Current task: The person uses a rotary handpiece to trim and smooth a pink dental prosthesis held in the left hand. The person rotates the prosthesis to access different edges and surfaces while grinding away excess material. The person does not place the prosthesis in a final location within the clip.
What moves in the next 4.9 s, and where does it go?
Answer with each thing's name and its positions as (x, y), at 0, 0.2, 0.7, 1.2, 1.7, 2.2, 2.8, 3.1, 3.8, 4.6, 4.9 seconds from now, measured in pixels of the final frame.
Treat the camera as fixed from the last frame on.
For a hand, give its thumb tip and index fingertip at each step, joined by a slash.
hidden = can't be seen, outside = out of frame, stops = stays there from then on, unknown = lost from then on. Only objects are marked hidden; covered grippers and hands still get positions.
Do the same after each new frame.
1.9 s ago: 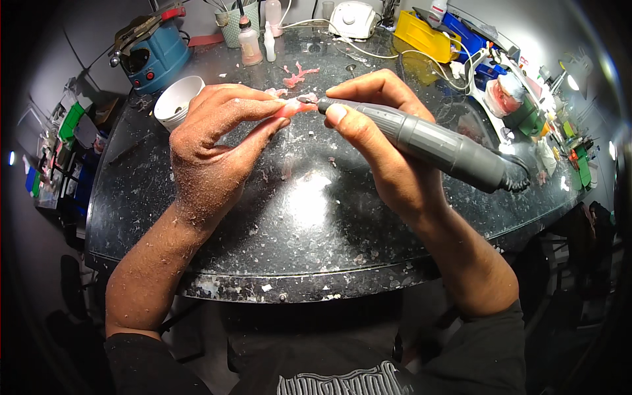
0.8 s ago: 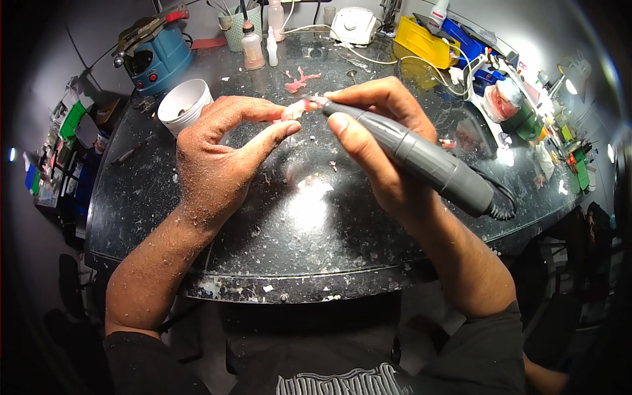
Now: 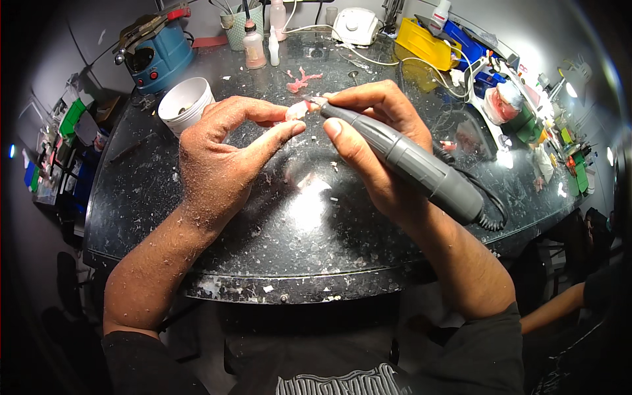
gray rotary handpiece: (407, 158) (406, 161) (403, 163) (404, 167) (401, 177) (401, 177) (400, 176) (403, 176) (396, 179) stops
pink dental prosthesis: (301, 108) (302, 108) (309, 115) (312, 113) (313, 114) (311, 117) (308, 117) (306, 116) (303, 114) stops
left hand: (288, 131)/(287, 117) (288, 131)/(285, 116) (292, 130)/(290, 111) (294, 130)/(292, 120) (289, 131)/(288, 121) (287, 135)/(289, 124) (290, 134)/(287, 125) stops
right hand: (327, 130)/(333, 109) (328, 137)/(333, 108) (328, 129)/(338, 83) (335, 130)/(341, 95) (324, 144)/(334, 113) (325, 145)/(333, 112) (325, 146)/(333, 114) (326, 146)/(333, 113) (321, 152)/(327, 116) stops

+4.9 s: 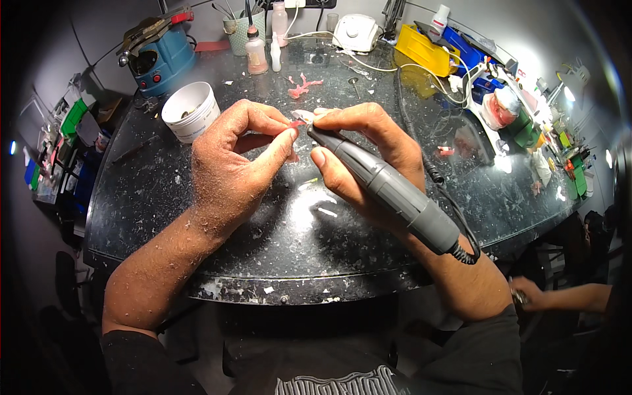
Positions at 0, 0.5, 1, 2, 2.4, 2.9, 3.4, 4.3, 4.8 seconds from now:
gray rotary handpiece: (388, 185) (385, 185) (387, 190) (383, 192) (387, 189) (381, 187) (420, 152) (413, 143) (412, 142)
pink dental prosthesis: (299, 120) (300, 120) (298, 122) (300, 122) (302, 116) (302, 122) (304, 107) (307, 103) (285, 103)
left hand: (294, 137)/(285, 134) (289, 138)/(283, 136) (289, 139)/(282, 140) (287, 141)/(278, 144) (290, 142)/(281, 143) (291, 144)/(282, 143) (285, 132)/(273, 135) (278, 114)/(290, 103) (285, 128)/(289, 110)
right hand: (318, 155)/(323, 121) (319, 154)/(325, 120) (319, 159)/(324, 124) (322, 154)/(326, 120) (329, 147)/(337, 117) (320, 154)/(326, 122) (350, 108)/(367, 76) (340, 116)/(347, 92) (337, 121)/(345, 91)

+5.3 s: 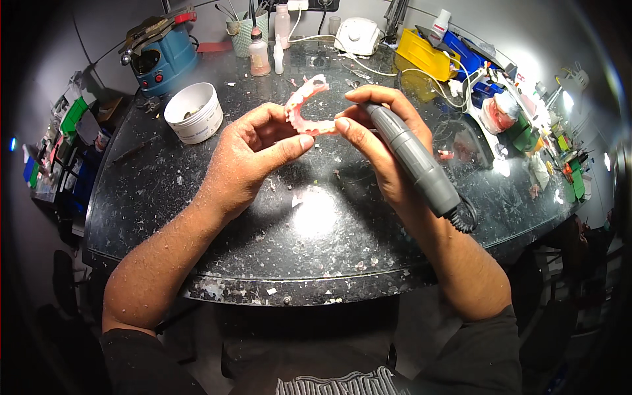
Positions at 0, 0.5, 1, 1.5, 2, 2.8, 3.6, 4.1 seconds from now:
gray rotary handpiece: (415, 156) (413, 137) (407, 143) (408, 147) (420, 148) (418, 146) (411, 160) (410, 160)
pink dental prosthesis: (302, 109) (326, 120) (326, 135) (327, 146) (327, 143) (330, 146) (313, 128) (313, 129)
left hand: (302, 140)/(302, 126) (296, 129)/(312, 128) (311, 148)/(315, 142) (306, 139)/(317, 117) (297, 129)/(307, 119) (300, 135)/(303, 122) (296, 133)/(304, 107) (297, 134)/(302, 111)
right hand: (343, 124)/(350, 99) (352, 119)/(353, 98) (349, 121)/(349, 99) (346, 127)/(345, 103) (353, 115)/(359, 89) (352, 116)/(356, 91) (341, 140)/(341, 123) (337, 140)/(338, 125)

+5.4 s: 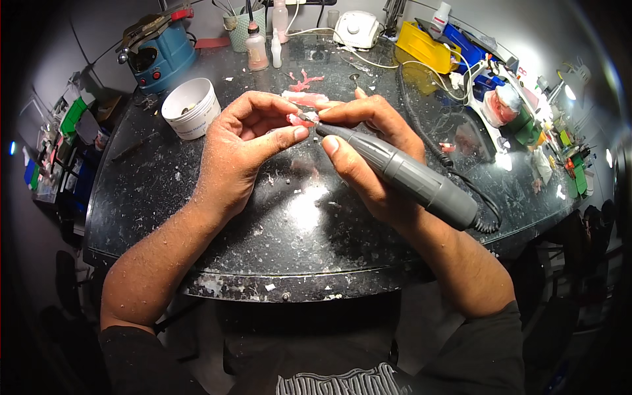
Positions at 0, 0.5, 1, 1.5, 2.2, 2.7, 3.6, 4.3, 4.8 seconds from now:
gray rotary handpiece: (401, 170) (393, 174) (398, 176) (395, 182) (391, 185) (381, 192) (386, 179) (427, 144) (417, 159)
pink dental prosthesis: (303, 109) (301, 112) (303, 118) (303, 118) (304, 109) (303, 111) (310, 127) (307, 130) (314, 131)
left hand: (302, 133)/(293, 109) (297, 131)/(288, 113) (297, 134)/(287, 123) (298, 133)/(286, 127) (294, 128)/(278, 118) (291, 130)/(280, 121) (293, 120)/(305, 106) (297, 122)/(309, 107) (300, 125)/(308, 105)
right hand: (325, 146)/(329, 119) (322, 149)/(322, 119) (325, 148)/(327, 119) (320, 158)/(323, 125) (319, 161)/(320, 125) (314, 165)/(312, 127) (315, 148)/(321, 109) (352, 114)/(348, 103) (347, 130)/(343, 109)

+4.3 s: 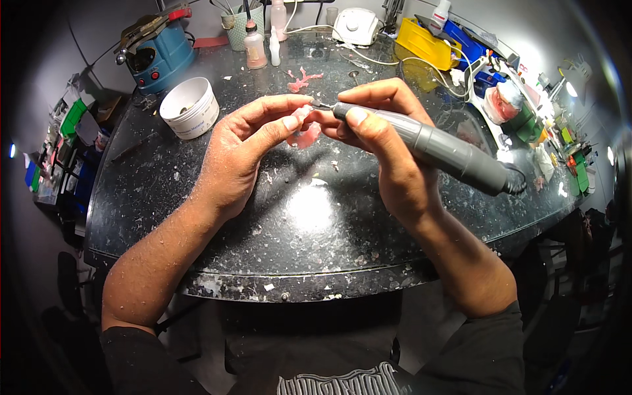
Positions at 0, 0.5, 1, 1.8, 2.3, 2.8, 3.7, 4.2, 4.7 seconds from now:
gray rotary handpiece: (427, 141) (417, 157) (413, 160) (400, 177) (398, 183) (397, 183) (398, 184) (410, 150) (396, 155)
pink dental prosthesis: (304, 128) (311, 129) (314, 130) (311, 126) (309, 126) (311, 126) (313, 122) (314, 116) (306, 112)
left hand: (294, 120)/(307, 105) (297, 123)/(305, 103) (297, 126)/(303, 108) (298, 126)/(304, 106) (297, 125)/(304, 105) (293, 122)/(303, 109) (294, 125)/(300, 100) (286, 112)/(296, 94) (279, 109)/(290, 101)
right hand: (350, 112)/(345, 101) (344, 127)/(340, 106) (334, 131)/(336, 111) (326, 146)/(329, 117) (323, 154)/(326, 119) (322, 152)/(329, 114) (323, 155)/(328, 119) (345, 108)/(351, 78) (320, 134)/(331, 94)

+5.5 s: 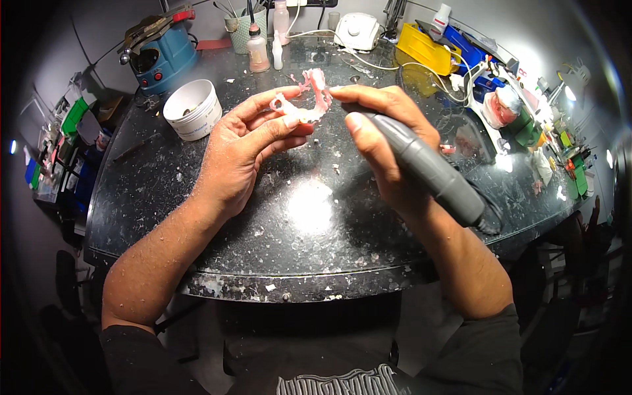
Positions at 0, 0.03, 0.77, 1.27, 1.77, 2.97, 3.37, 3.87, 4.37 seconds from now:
gray rotary handpiece: (420, 161) (413, 159) (398, 169) stops
left hand: (292, 115)/(299, 93) (292, 115)/(298, 93) (288, 115)/(293, 104) (290, 119)/(295, 105) (289, 113)/(294, 103) (287, 112)/(292, 100) (286, 114)/(292, 87) (280, 112)/(293, 91) (277, 112)/(290, 87)
right hand: (345, 127)/(346, 94) (342, 130)/(342, 98) (332, 146)/(337, 118) (334, 142)/(341, 115) (333, 141)/(340, 114) (332, 148)/(336, 118) stops

